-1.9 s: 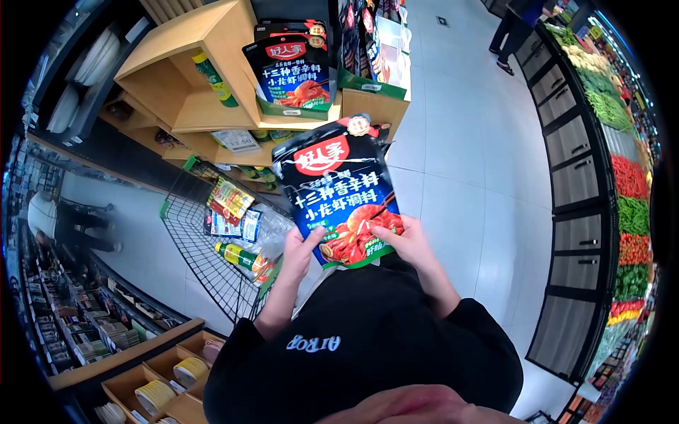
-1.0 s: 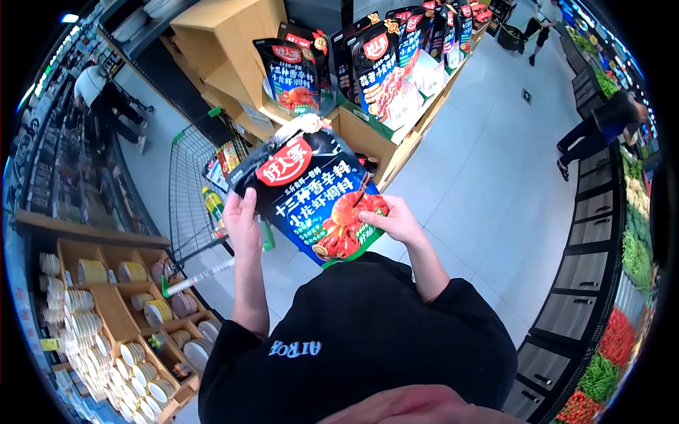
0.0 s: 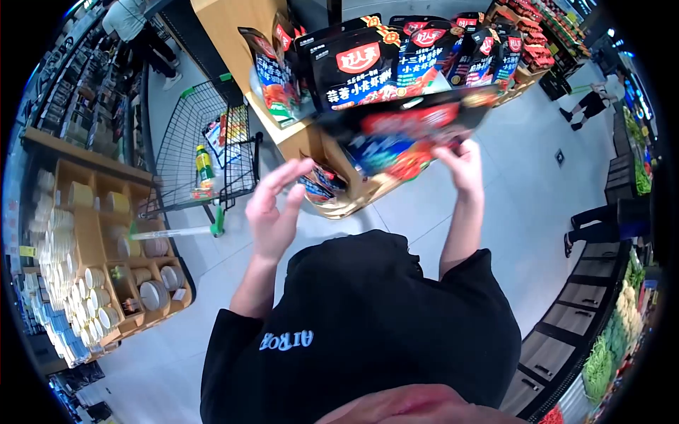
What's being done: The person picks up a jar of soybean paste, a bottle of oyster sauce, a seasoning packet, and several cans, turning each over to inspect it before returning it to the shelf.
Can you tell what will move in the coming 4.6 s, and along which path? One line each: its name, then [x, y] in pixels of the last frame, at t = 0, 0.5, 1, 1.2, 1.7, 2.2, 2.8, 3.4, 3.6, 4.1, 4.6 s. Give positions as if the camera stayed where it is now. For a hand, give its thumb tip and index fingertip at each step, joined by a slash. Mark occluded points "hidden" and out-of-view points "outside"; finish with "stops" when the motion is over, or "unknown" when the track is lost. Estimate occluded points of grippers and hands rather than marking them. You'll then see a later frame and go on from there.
black and blue crayfish seasoning packet: [403, 132] [447, 61] [420, 64] [429, 71] [432, 70] [435, 79] [435, 79] [435, 79] hidden hidden hidden
wire shopping cart with green trim: [202, 154] [202, 154] [202, 154] [202, 154] [202, 154] [202, 154] [195, 167] [196, 158] [199, 160] [203, 157] [202, 154]
left hand: [300, 185]/[292, 161] [315, 273]/[308, 270] [321, 317]/[318, 317] [321, 304]/[317, 303] [317, 303]/[314, 303] [294, 301]/[295, 302] [250, 314]/[254, 314] [185, 280]/[188, 278] [141, 250]/[142, 246] [186, 163]/[187, 161] [208, 169]/[201, 170]
right hand: [434, 151]/[434, 140] [470, 71]/[468, 59] [441, 75]/[438, 62] [446, 66]/[448, 57] [455, 64]/[460, 57] [438, 72]/[451, 75] [207, 251]/[203, 236] [217, 228]/[209, 224] [202, 219]/[212, 216] [202, 197]/[205, 192] [201, 194]/[203, 189]

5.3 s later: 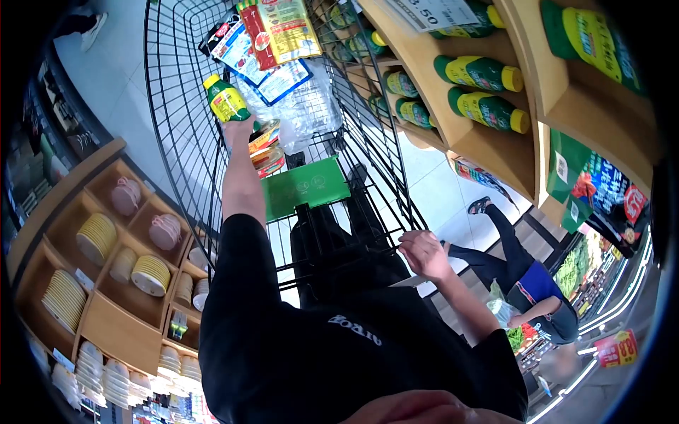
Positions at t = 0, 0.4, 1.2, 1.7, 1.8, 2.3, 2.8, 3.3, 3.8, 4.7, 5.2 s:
green oyster sauce bottle with yellow cap: [228, 105] [222, 101] [415, 349] [441, 363] [447, 363] [447, 374] [437, 400] [487, 417] [477, 418] [493, 416] [509, 388]
wire shopping cart with green trim: [271, 117] [267, 104] [236, 70] stops
left hand: [256, 116]/[222, 127] [235, 105]/[230, 112] [371, 416]/[419, 370] [407, 403]/[417, 362] [414, 396]/[416, 366] [415, 403]/[420, 374] [408, 409]/[409, 391] [406, 421]/outside outside outside [434, 403]/[450, 412]
right hand: [403, 249]/[405, 246] [404, 248]/[406, 246] [437, 363]/[418, 331] [472, 389]/[458, 374] [486, 381]/[469, 374] [491, 385]/[470, 387] outside/[486, 402] outside outside [493, 423]/[490, 423] [508, 406]/[510, 406]

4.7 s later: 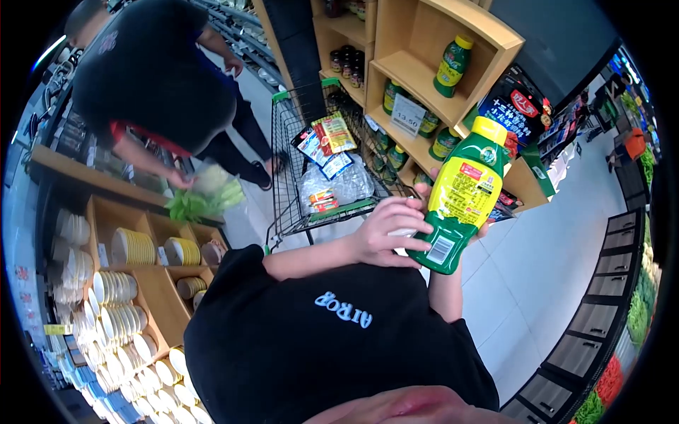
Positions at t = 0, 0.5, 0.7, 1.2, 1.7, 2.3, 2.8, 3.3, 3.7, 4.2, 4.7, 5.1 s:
green oyster sauce bottle with yellow cap: [463, 196] [501, 215] [515, 224] [530, 209] [504, 169] [488, 142] [466, 138] [440, 136] [425, 60] [429, 51] stops
left hand: [418, 263]/[427, 246] [438, 265]/[447, 247] [452, 272]/[462, 254] [468, 261]/[478, 241] [453, 233]/[462, 207] [467, 189]/[459, 150] [454, 163]/[452, 152] [440, 160]/[422, 135] [431, 80]/[404, 52] [434, 69]/[415, 46] [432, 74]/[414, 55] [431, 72]/[413, 60]
right hand: [491, 226]/[436, 170] [519, 239]/[468, 182] [527, 249]/[480, 194] [541, 238]/[495, 185] [522, 205]/[475, 161] [480, 170]/[492, 152] [464, 171]/[475, 151] [443, 173]/[459, 146] [441, 201]/[442, 180] [444, 211]/[447, 198] [435, 208]/[438, 195] [430, 205]/[434, 195]

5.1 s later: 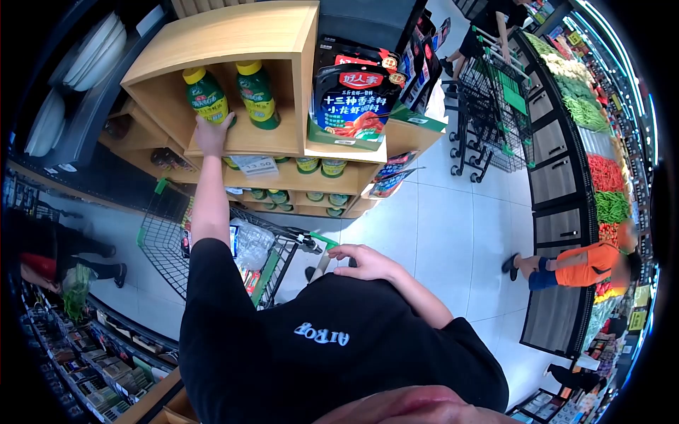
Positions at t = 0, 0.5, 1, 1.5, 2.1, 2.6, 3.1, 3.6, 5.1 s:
wire shopping cart with green trim: [228, 246] [225, 254] [222, 260] [246, 262] [288, 278] [313, 292] [348, 295] [357, 300] [374, 294]
single oval can with gold lid: [244, 279] [244, 279] [244, 279] [244, 279] [244, 279] [244, 279] [244, 279] [244, 279] [330, 281]
left hand: [233, 115]/[208, 115] [230, 139]/[207, 131] [261, 290]/[260, 291] [284, 298]/[282, 298] [330, 307]/[325, 307] [361, 302]/[356, 304] [392, 293]/[385, 297] [400, 296]/[395, 298] [420, 281]/[413, 284]
right hand: [337, 272]/[331, 252] [309, 255]/[311, 246] [310, 261]/[317, 260] [337, 273]/[344, 271] [389, 275]/[393, 270] [411, 266]/[415, 261] [430, 253]/[432, 251] [434, 253]/[433, 249] [367, 288]/[356, 287]

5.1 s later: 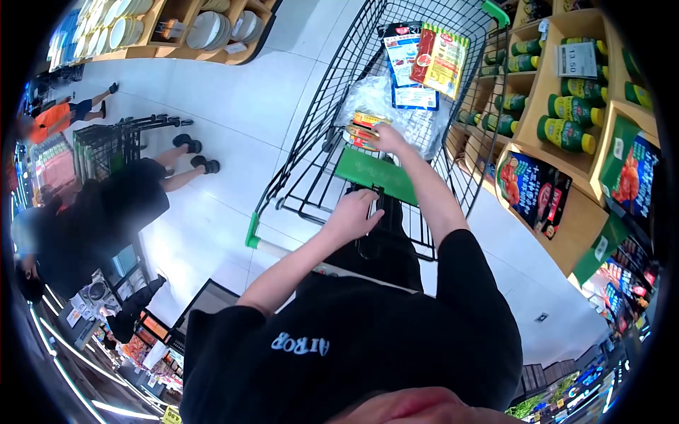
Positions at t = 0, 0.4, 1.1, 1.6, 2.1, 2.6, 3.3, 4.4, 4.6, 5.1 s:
wire shopping cart with green trim: [393, 117] [386, 115] [398, 108] [398, 108] [398, 108] [398, 108] [398, 108] [407, 157] [407, 181] [404, 206]
single oval can with gold lid: [370, 121] [372, 125] [390, 110] [378, 112] [384, 118] [395, 124] [405, 175] [362, 335] [365, 355] [383, 376]
stack of oval cans with gold lids: [363, 138] [363, 138] [369, 128] [369, 130] [370, 132] [374, 139] [341, 144] [293, 305] [312, 320] [346, 346]
left hand: [381, 213]/[377, 199] [371, 198]/[365, 185] [357, 117]/[346, 117] [357, 105]/[360, 117] [366, 107]/[365, 124] [375, 126]/[375, 131] [319, 157]/[318, 141] [274, 337]/[292, 302] [290, 348]/[308, 317] [324, 372]/[341, 343]
right hand: [367, 144]/[372, 130] [360, 158]/[373, 136] [386, 124]/[396, 117] [380, 123]/[385, 110] [386, 130]/[393, 116] [395, 136]/[402, 123] [418, 204]/[417, 177] [379, 346]/[371, 326] [379, 364]/[372, 347] [393, 384]/[391, 366]

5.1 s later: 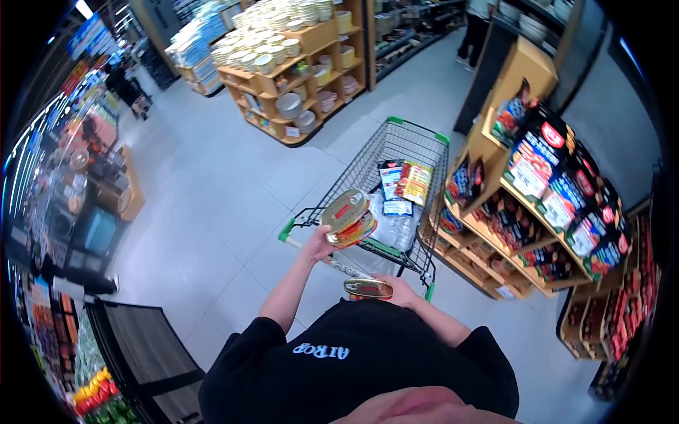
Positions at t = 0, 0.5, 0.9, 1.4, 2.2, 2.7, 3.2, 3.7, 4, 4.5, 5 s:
wire shopping cart with green trim: [387, 196] [394, 214] [393, 264] stops
single oval can with gold lid: [367, 289] [403, 315] [462, 335] [492, 368] [493, 399] [495, 412] [517, 417] [543, 405] [564, 386] [583, 360] [600, 344]
stack of oval cans with gold lids: [349, 217] [370, 264] [382, 302] [396, 349] [442, 369] [462, 381] [474, 366] [502, 364] [519, 362] [541, 352] [559, 344]
left hand: [329, 227]/[344, 219] [352, 273]/[368, 263] [366, 315]/[375, 300] [382, 364]/[390, 342] [427, 375]/[437, 360] [450, 386]/[457, 373] [462, 377]/[467, 361] [494, 375]/[494, 360] [515, 372]/[512, 357] [537, 363]/[533, 351] [556, 357]/[552, 344]
right hand: [376, 301]/[375, 278] [407, 329]/[410, 308] [457, 351]/[474, 330] [483, 380]/[508, 365] [498, 409]/[497, 402] [500, 420]/[497, 414] [522, 423]/[519, 418] [546, 411]/[545, 406] [569, 391]/[565, 388] [588, 363]/[585, 359] [605, 345]/[602, 342]

